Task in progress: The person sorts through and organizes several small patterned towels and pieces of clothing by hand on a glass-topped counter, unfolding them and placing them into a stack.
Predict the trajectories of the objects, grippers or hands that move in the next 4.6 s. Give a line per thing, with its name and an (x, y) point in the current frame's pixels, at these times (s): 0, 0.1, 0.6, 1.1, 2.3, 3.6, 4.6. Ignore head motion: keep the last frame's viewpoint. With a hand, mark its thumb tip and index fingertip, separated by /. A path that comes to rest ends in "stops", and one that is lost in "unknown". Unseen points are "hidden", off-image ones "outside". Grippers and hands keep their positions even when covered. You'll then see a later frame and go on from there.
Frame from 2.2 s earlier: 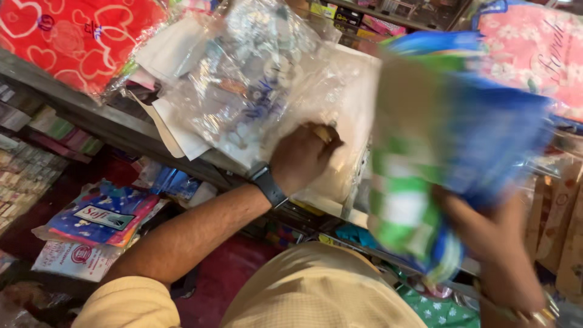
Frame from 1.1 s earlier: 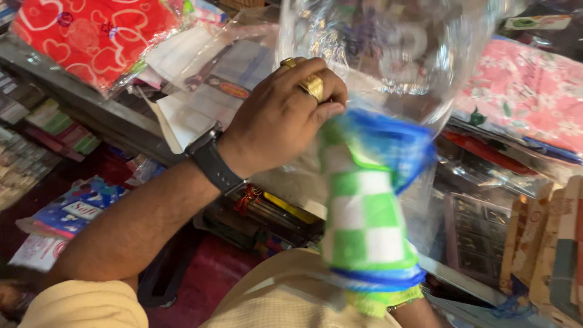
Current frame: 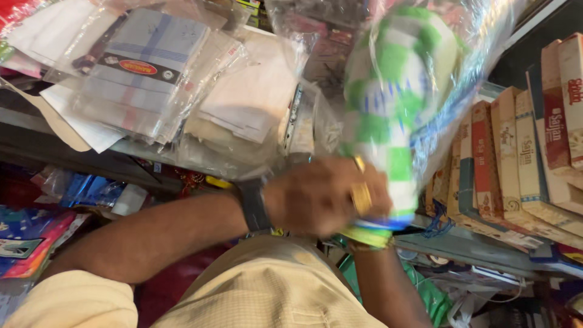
stack of green-checked and blue towels: (396, 118) (384, 104) (388, 146) (388, 160) (387, 153) (356, 151) (356, 143)
clear plastic bag with floral print: (414, 91) (416, 104) (394, 163) (398, 171) (388, 166) (360, 153) (356, 145)
left hand: (367, 212)/(381, 211) (365, 242)/(382, 244) (334, 222)/(318, 170) (366, 223)/(385, 198) (348, 228)/(361, 201) (305, 259)/(346, 230) (288, 159)/(290, 161)
right hand: (346, 174)/(351, 151) (361, 170)/(368, 147) (398, 165)/(412, 130) (411, 188)/(425, 169) (393, 198)/(387, 186) (401, 239)/(401, 217) (402, 203)/(394, 206)

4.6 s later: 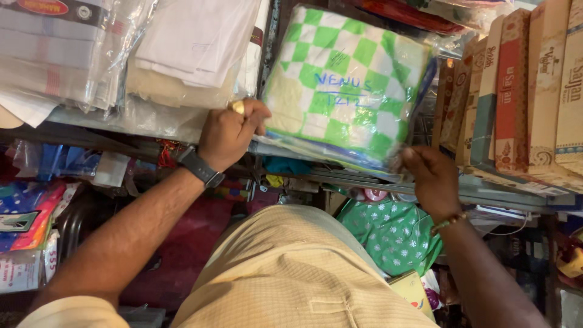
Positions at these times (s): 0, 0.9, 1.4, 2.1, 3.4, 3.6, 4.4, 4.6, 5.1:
stack of green-checked and blue towels: (346, 91) (358, 109) hidden outside outside stops
clear plastic bag with floral print: (346, 93) (358, 110) hidden outside outside stops
empty clear plastic bag: (59, 36) (59, 36) (59, 36) (59, 36) (59, 36) (59, 36) outside (116, 3) outside
left hand: (266, 116)/(270, 117) (269, 93)/(281, 84) outside outside unknown
right hand: (406, 153)/(397, 157) (410, 121)/(416, 98) outside outside unknown

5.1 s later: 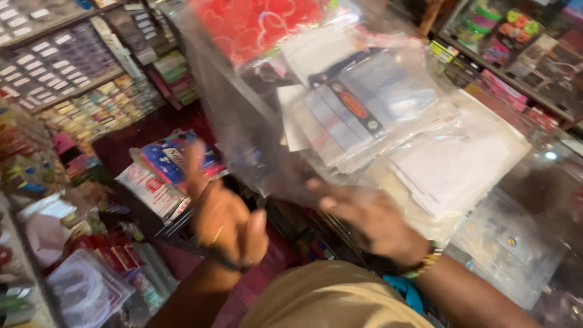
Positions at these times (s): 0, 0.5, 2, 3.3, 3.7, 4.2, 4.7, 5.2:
empty clear plastic bag: (260, 109) hidden hidden (281, 260) stops
packet of red and orange heart-print towels: (255, 23) (255, 23) (575, 310) (513, 171) (476, 170) (499, 172) stops
bunch of green heart-print, pink and orange towels: hidden hidden hidden (293, 16) (293, 16) (293, 16) (299, 5) (393, 46)
left hand: (267, 208)/(238, 169) (247, 74)/(235, 67) (520, 273)/(527, 211) (436, 80)/(439, 63) (433, 108)/(451, 80) (339, 61)/(327, 40) (308, 26)/(301, 23) (379, 97)/(383, 89)
right hand: (349, 226)/(324, 201) (294, 234)/(279, 190) outside (468, 243)/(457, 228) (437, 256)/(446, 228) (435, 188)/(456, 141) (354, 78)/(364, 34) (420, 44)/(420, 52)

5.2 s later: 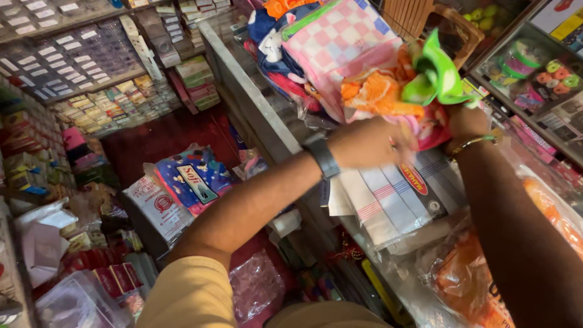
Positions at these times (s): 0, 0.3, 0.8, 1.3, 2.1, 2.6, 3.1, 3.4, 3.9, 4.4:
bunch of green heart-print, pink and orange towels: (414, 91) (427, 99) (427, 104) (411, 108) (405, 148) (401, 149) (403, 158) (401, 152) (421, 160) (405, 156)
packet of pink- and green-checked towels: (339, 46) (339, 46) (339, 46) (348, 46) (455, 79) (440, 83) (442, 91) (443, 87) (481, 78) (481, 78)
bunch of navy and orange patterned towels: (271, 32) (271, 32) (271, 32) (271, 32) (383, 92) (304, 24) (321, 17) (315, 16) (417, 89) (415, 99)
clear plastic towel bag with printed back: (305, 108) (305, 108) (305, 108) (305, 108) (305, 108) (305, 108) (305, 108) (305, 108) (305, 108) (293, 88)
left hand: (395, 149)/(401, 141) (363, 89)/(345, 58) (399, 132)/(398, 126) (327, 63)/(304, 32) (377, 95)/(356, 76) (298, 46)/(285, 26) (296, 35)/(293, 12) (320, 32)/(308, 4) (408, 153)/(423, 131) (272, 54)/(252, 59)
right hand: (443, 96)/(440, 103) (466, 95)/(447, 88) (426, 116)/(423, 115) (429, 117)/(424, 117) (430, 123)/(429, 114) (435, 125)/(427, 123) (433, 131)/(425, 129) (435, 129)/(427, 127) (430, 128)/(438, 105) (425, 131)/(434, 113)

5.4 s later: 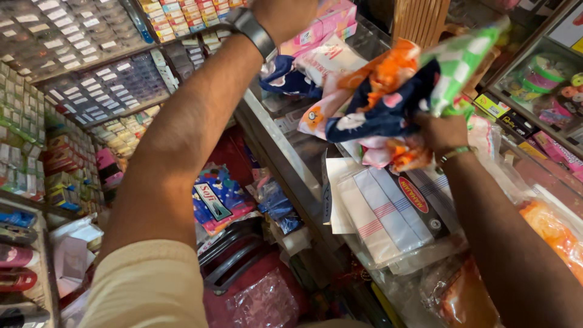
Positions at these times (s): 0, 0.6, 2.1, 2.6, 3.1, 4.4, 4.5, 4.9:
packet of red and orange heart-print towels: (515, 269) (515, 269) (515, 269) (515, 269) (422, 153) (380, 112) stops
bunch of green heart-print, pink and orange towels: (396, 150) (385, 145) hidden (352, 78) stops
packet of pink- and green-checked towels: (460, 64) (452, 63) (298, 38) stops
bunch of navy and orange patterned towels: (387, 96) (374, 93) (272, 78) stops
clear plastic towel bag with printed back: hidden (298, 22) (509, 195) outside outside (480, 264) (483, 264) (491, 238)
bunch of blue and pink patterned towels: hidden (290, 22) (490, 224) (478, 321) outside (476, 262) (482, 259) (477, 222)
orange bear-print towel: hidden (322, 7) outside outside outside (525, 284) (536, 285) (527, 228)
packets of blue plaid handkerchiefs: (396, 205) (396, 205) (396, 205) (396, 205) (373, 144) (334, 143) stops
left hand: (326, 4)/(309, 6) outside/(268, 2) unknown
right hand: (414, 114)/(424, 101) (391, 113)/(411, 101) outside/(581, 159) outside outside outside outside/(481, 303) (479, 270)/(500, 222)

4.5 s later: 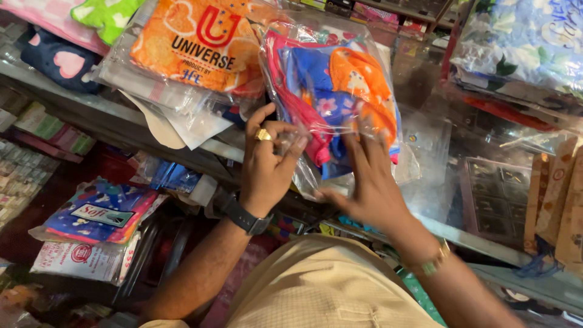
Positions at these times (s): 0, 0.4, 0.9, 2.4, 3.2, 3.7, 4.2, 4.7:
clear plastic towel bag with printed back: (332, 105) (337, 85) (291, 35) (228, 29) stops
bunch of blue and pink patterned towels: (312, 96) (318, 79) (322, 121) (294, 118) (305, 97) stops
orange bear-print towel: (363, 91) (358, 63) (364, 89) (329, 77) (355, 59) (488, 137) (444, 173) (436, 169)
left hand: (304, 140)/(293, 130) (307, 163)/(293, 131) outside (314, 101)/(291, 62) (396, 35)/(387, 32) (431, 52)/(429, 50) (419, 74)/(424, 72) (424, 153)/(419, 119)
right hand: (324, 192)/(345, 132) (353, 117)/(340, 71) (367, 140)/(363, 127) (350, 133)/(371, 106) unknown

